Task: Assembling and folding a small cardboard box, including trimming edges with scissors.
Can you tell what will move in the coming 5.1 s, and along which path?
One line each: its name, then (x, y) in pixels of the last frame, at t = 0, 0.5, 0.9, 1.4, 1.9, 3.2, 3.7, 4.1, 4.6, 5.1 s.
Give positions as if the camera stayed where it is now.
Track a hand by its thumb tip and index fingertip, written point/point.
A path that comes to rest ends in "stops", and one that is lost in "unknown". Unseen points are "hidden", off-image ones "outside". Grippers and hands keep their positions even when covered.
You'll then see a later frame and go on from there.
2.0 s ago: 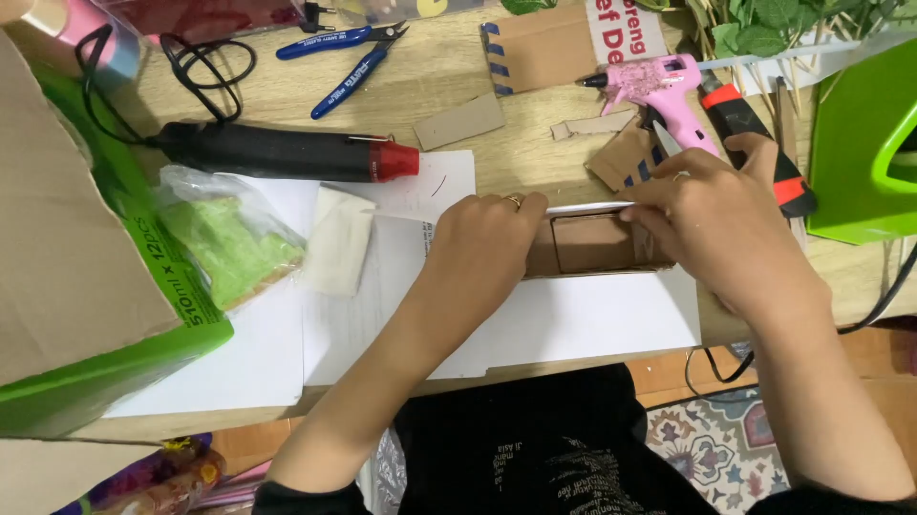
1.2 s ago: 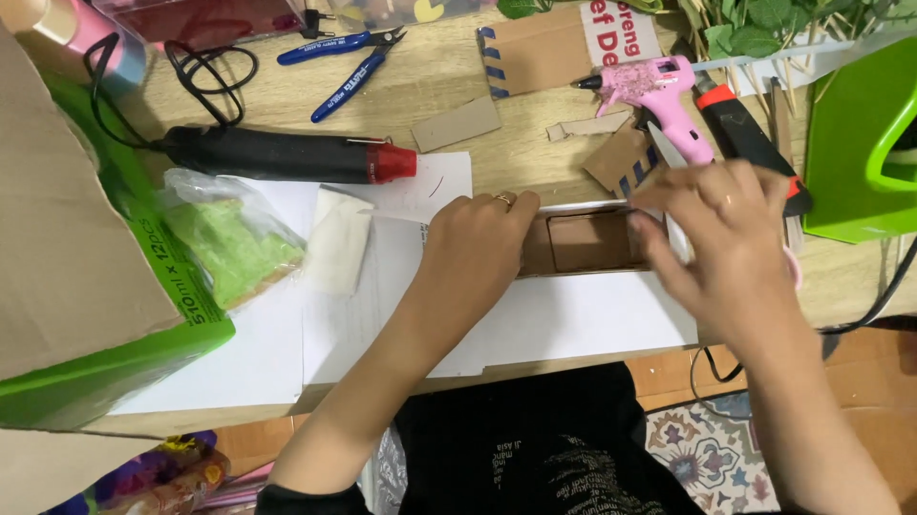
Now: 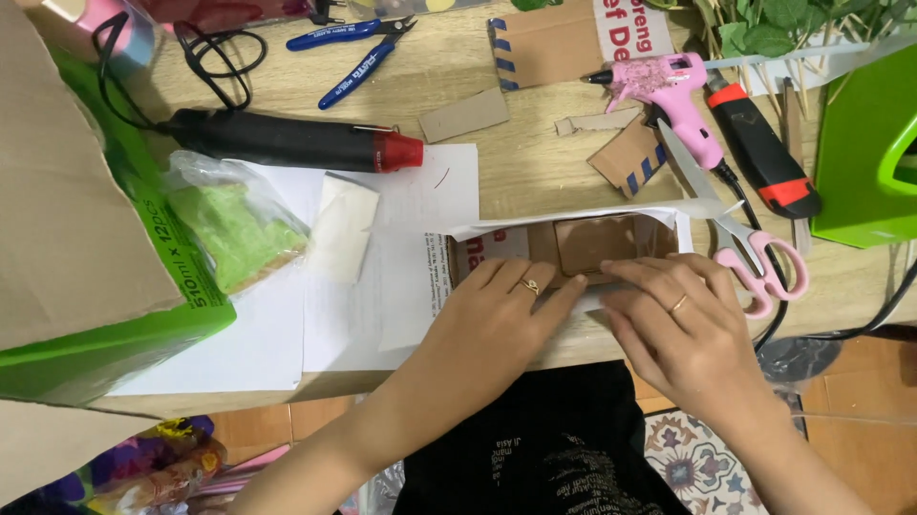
small cardboard box wrapped in white paper: (565, 253) (562, 251) (558, 253) (559, 248) (565, 251) (552, 257) (547, 263) (544, 266) (545, 268) (552, 263)
pink-handled scissors: (726, 225) (726, 225) (726, 225) (726, 225) (726, 225) (741, 236) (913, 278) (868, 284) (799, 294) (804, 300)
left hand: (537, 304)/(577, 279) (513, 294)/(535, 306) (443, 309)/(502, 314) (411, 295)/(459, 303) (421, 306)/(461, 305) (591, 270)/(615, 290) (630, 273)/(618, 291) (629, 276)/(623, 290) (617, 274)/(619, 294) (621, 274)/(627, 291)
right hand: (604, 302)/(610, 300) (606, 295)/(621, 282) (636, 287)/(630, 286) (655, 278)/(645, 282) (664, 283)/(663, 285) (744, 294)/(762, 267) outside unknown

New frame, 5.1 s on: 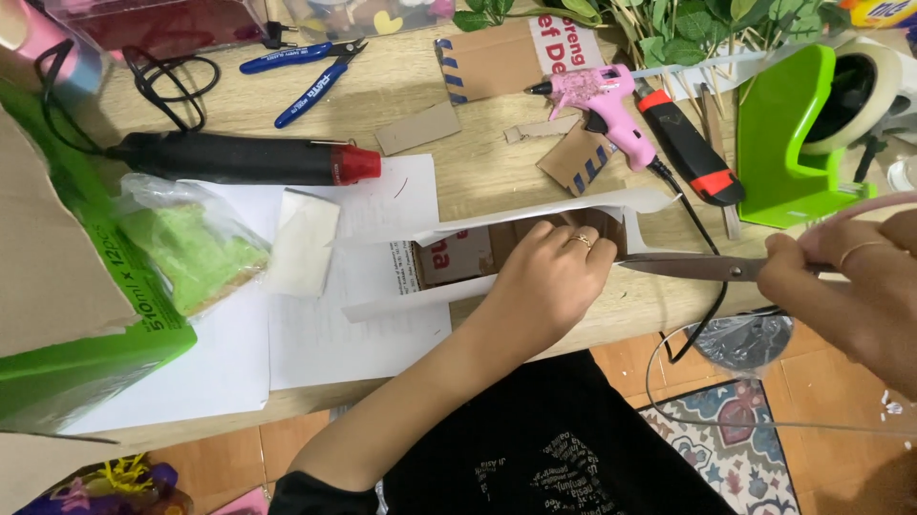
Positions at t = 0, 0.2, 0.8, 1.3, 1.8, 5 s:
small cardboard box wrapped in white paper: (513, 253) (515, 249) (533, 234) (532, 235) (530, 236) (500, 234)
pink-handled scissors: (738, 269) (738, 276) (787, 283) (735, 218) (651, 207) hidden
left hand: (576, 258)/(583, 274) (572, 259)/(585, 271) (592, 249)/(621, 227) (601, 242)/(609, 246) (612, 239)/(609, 247) (447, 258)/(446, 263)
right hand: (836, 269)/(781, 240) (821, 260)/(796, 259) (875, 319)/(865, 259) (704, 282)/(739, 269) (655, 265)/(666, 211) unknown

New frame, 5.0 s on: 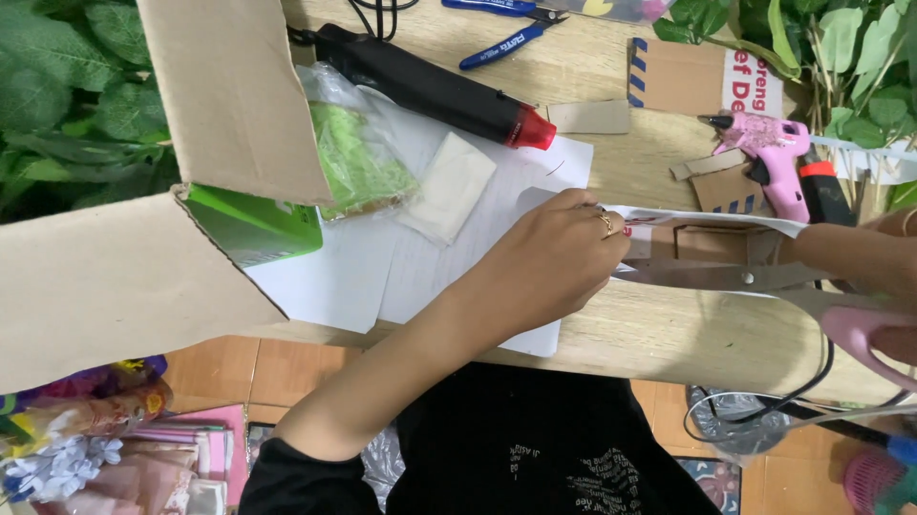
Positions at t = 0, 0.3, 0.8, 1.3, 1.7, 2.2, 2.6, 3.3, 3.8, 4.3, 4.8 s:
small cardboard box wrapped in white paper: (673, 250) (670, 251) (681, 245) (707, 254) (702, 264) (694, 264) (688, 262) (672, 264) (683, 255) (681, 247) (679, 245)
pink-handled scissors: hidden hidden hidden outside (881, 301) (821, 280) stops
left hand: (600, 255)/(601, 259) (579, 241)/(591, 267) (581, 240)/(590, 267) (599, 270)/(614, 263) (571, 266)/(591, 270) (568, 255)/(575, 269) (572, 255)/(575, 271) (612, 271)/(590, 276) (557, 255)/(581, 278) (588, 257)/(582, 276) (629, 284)/(660, 280)

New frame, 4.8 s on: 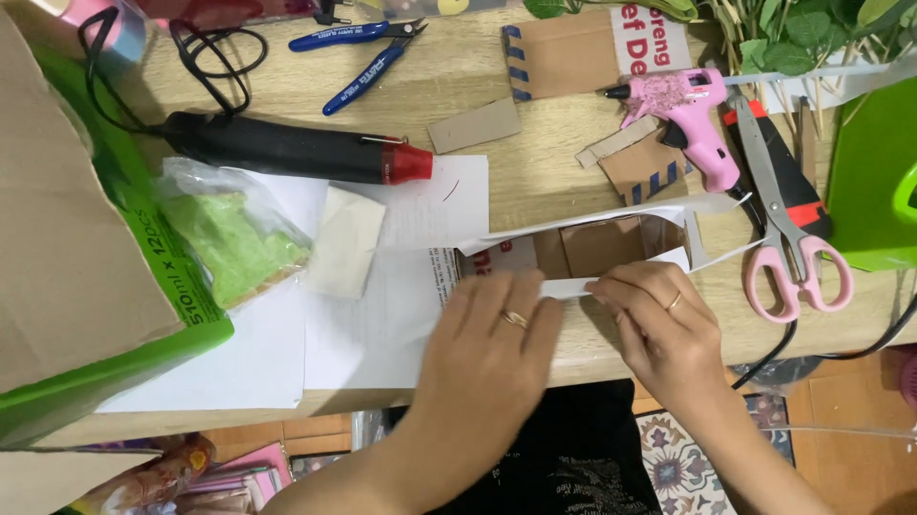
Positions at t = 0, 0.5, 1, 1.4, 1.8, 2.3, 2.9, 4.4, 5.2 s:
small cardboard box wrapped in white paper: (573, 255) (574, 259) (579, 265) (588, 241) (588, 242) (584, 253) (584, 252) (593, 256) (587, 250)
left hand: (520, 314)/(549, 305) (523, 288)/(552, 293) (532, 312)/(563, 304) (552, 277)/(569, 275) (564, 320)/(584, 273) (613, 330)/(595, 278) (599, 342)/(616, 301) (588, 344)/(611, 311) (586, 329)/(597, 309)
right hand: (616, 295)/(596, 287) (619, 293)/(599, 291) (635, 299)/(640, 308) (648, 259)/(653, 299) (635, 256)/(649, 300) (664, 289)/(655, 282) (605, 308)/(612, 301) (601, 305)/(603, 316) (641, 310)/(630, 313)

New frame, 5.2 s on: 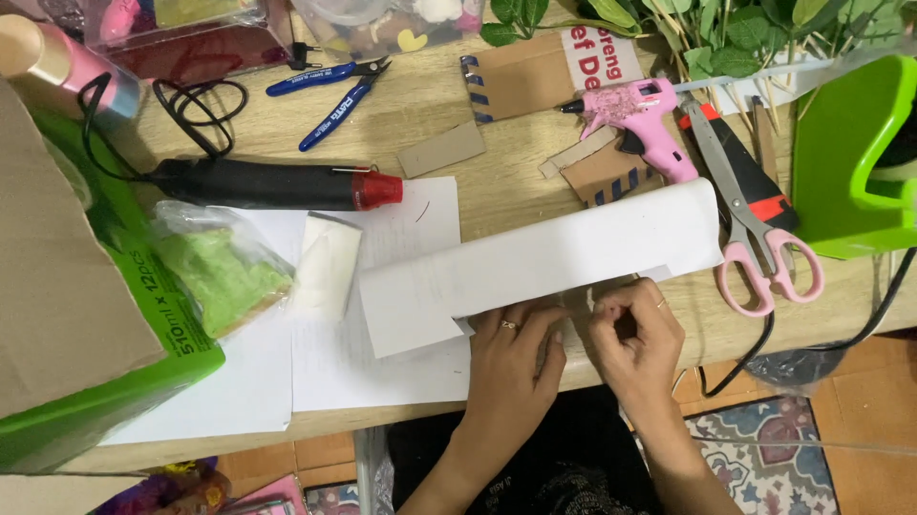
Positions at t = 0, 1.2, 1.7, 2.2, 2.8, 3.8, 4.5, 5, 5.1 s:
left hand: (555, 335)/(565, 314) (551, 325)/(555, 330) (541, 325)/(556, 331) (554, 325)/(545, 349) (543, 335)/(549, 344) (553, 331)/(554, 330) (551, 326)/(545, 346) (551, 329)/(558, 328) (554, 330)/(557, 328)
right hand: (611, 313)/(601, 316) (604, 307)/(593, 307) (587, 318)/(590, 310) (612, 315)/(621, 352) (659, 312)/(649, 343) (616, 331)/(621, 359) (723, 304)/(714, 330) unknown

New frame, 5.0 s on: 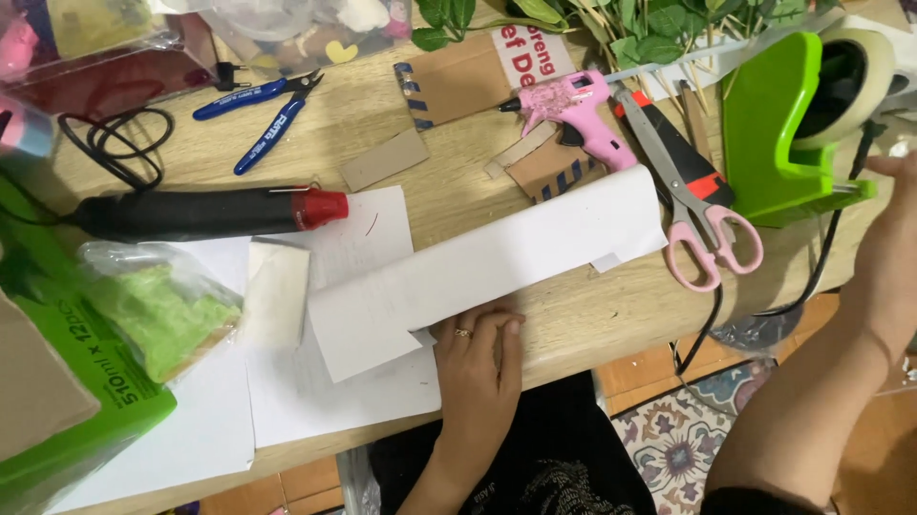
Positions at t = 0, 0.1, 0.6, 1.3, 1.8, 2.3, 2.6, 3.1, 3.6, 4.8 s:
small cardboard box wrapped in white paper: (494, 260) (496, 261) (493, 261) (493, 261) (497, 260) (504, 251) stops
left hand: (512, 326)/(519, 324) (515, 327)/(518, 324) (504, 336)/(512, 339) (508, 337)/(515, 339) (504, 335)/(510, 338) (513, 349)/(511, 332) (509, 352)/(509, 338) (507, 350)/(506, 338) (502, 349)/(496, 337) (484, 342)/(484, 330)

